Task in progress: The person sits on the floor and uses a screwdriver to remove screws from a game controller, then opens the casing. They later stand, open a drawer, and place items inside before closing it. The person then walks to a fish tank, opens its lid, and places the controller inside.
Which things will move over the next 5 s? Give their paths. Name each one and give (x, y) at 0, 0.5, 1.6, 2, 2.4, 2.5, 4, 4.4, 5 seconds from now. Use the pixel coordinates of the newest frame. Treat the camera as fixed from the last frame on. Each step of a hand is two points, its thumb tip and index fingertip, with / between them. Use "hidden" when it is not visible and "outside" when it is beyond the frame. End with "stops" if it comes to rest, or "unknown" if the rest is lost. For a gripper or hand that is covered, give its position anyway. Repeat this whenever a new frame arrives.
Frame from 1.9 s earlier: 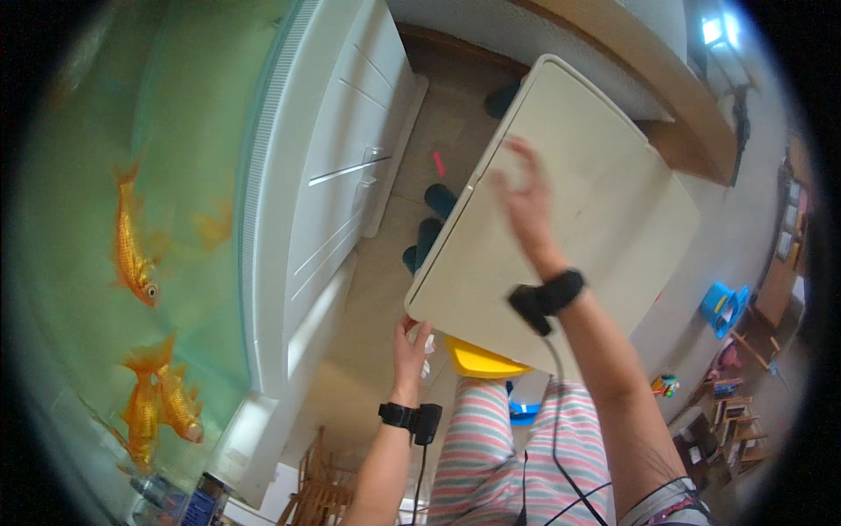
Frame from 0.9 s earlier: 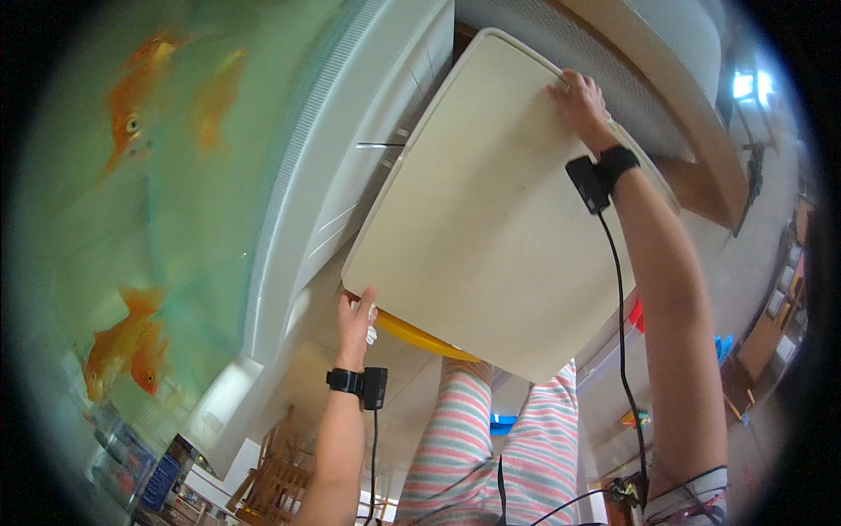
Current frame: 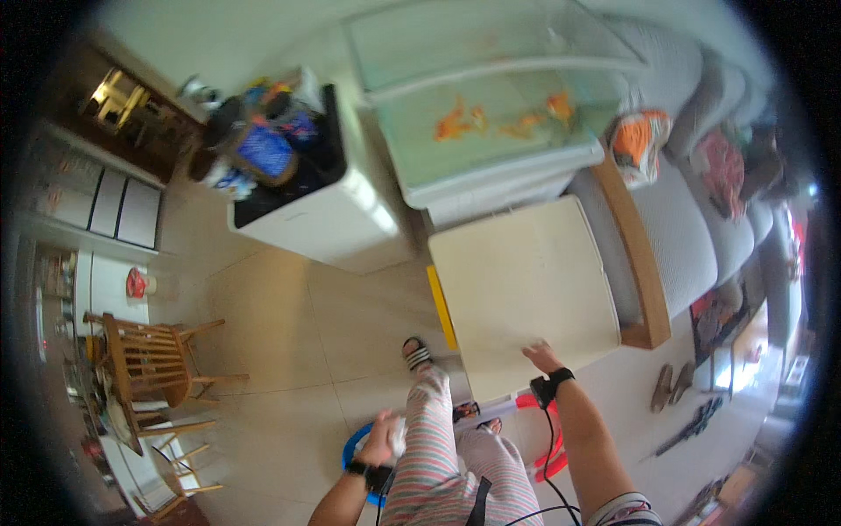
cream-topped children's play table: (523, 292) (545, 273) stops
crumpled white tissue: (397, 434) (281, 484) (126, 282) (117, 308) (116, 321) (115, 324) hidden hidden hidden
wooden spindle-back chair: (155, 362) (155, 362) (144, 360) (131, 364) (122, 366) (121, 367) (135, 391) stops
left hand: (395, 420)/(393, 411) (275, 478)/(276, 475) (144, 389)/(151, 384) (135, 392)/(138, 384) (123, 402)/(125, 399) (123, 405)/(125, 402) (131, 414)/(139, 412) (141, 400)/(138, 395) (182, 478)/(187, 481)
right hand: (516, 366)/(520, 350) (399, 355)/(395, 355) (121, 280)/(126, 281) (113, 315)/(119, 314) (114, 327)/(118, 330) (113, 331)/(117, 332) (120, 283)/(121, 282) (140, 280)/(138, 280) (131, 290)/(131, 287)

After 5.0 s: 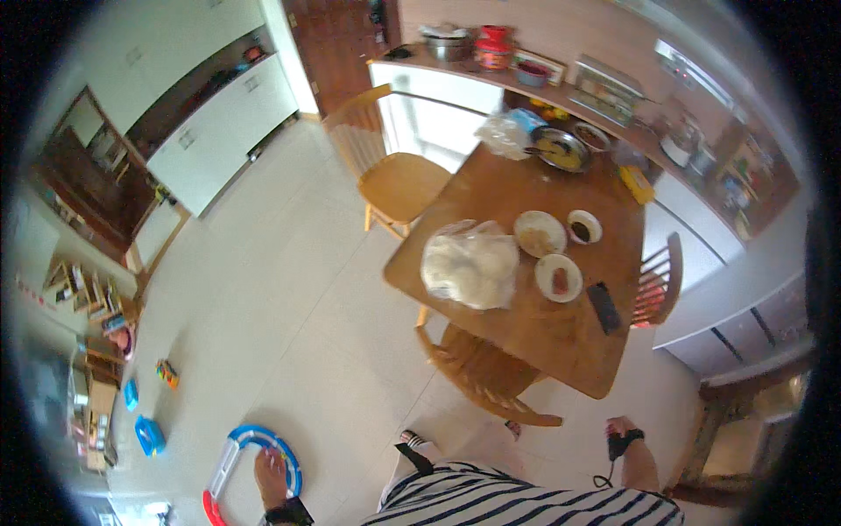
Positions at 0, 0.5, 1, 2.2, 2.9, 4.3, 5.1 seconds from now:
wooden spindle-back chair: (392, 174) (392, 174) (392, 174) (387, 156) (402, 149) (447, 173) (446, 150)
left hand: (273, 456)/(272, 448) (261, 324)/(270, 319) (202, 299)/(206, 300) (368, 110)/(370, 114) (392, 110)/(393, 116) (503, 137)/(507, 137) (500, 132)/(503, 135)
right hand: (606, 420)/(607, 425) (459, 268)/(462, 283) (297, 201)/(300, 209) (330, 141)/(331, 145) (364, 136)/(364, 146) (406, 178)/(406, 186) (477, 136)/(493, 148)

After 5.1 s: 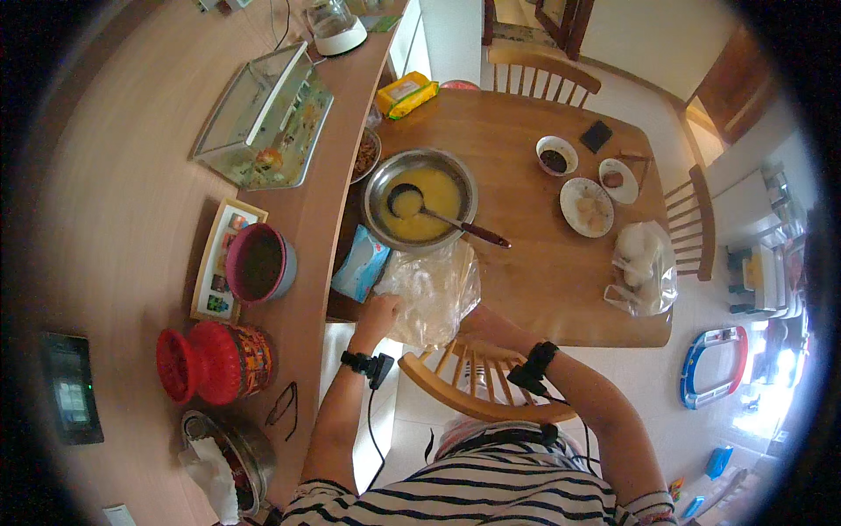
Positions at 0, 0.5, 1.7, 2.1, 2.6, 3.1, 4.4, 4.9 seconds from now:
clear plastic bag of flatbread: (430, 292) (452, 306) (441, 311) (429, 275) hidden hidden hidden hidden
left hand: (397, 310)/(400, 303) (478, 323)/(481, 307) (403, 304)/(411, 300) (399, 288)/(400, 287) (628, 372)/(622, 367) (717, 334)/(715, 334) (736, 371)/(735, 371) (762, 418)/(760, 417)
right hand: (465, 337)/(465, 306) (452, 345)/(452, 318) (591, 320)/(588, 317) (632, 384)/(627, 384) (664, 456)/(656, 456) (668, 486)/(664, 484) (717, 484)/(716, 483) (699, 497)/(699, 497)

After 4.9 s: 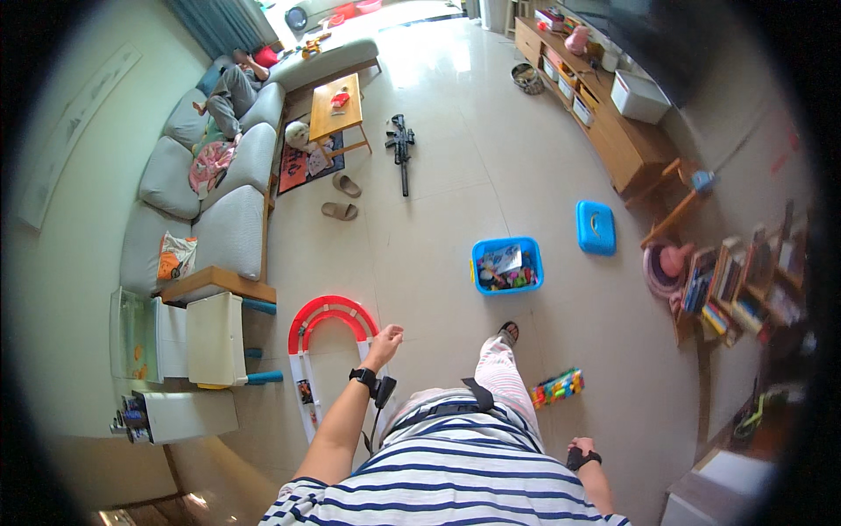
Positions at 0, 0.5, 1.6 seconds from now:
left hand: (399, 338)/(400, 334) (447, 291)/(446, 292) (539, 232)/(528, 227)
right hand: (573, 438)/(572, 439) (615, 321)/(612, 324) (611, 245)/(612, 249)

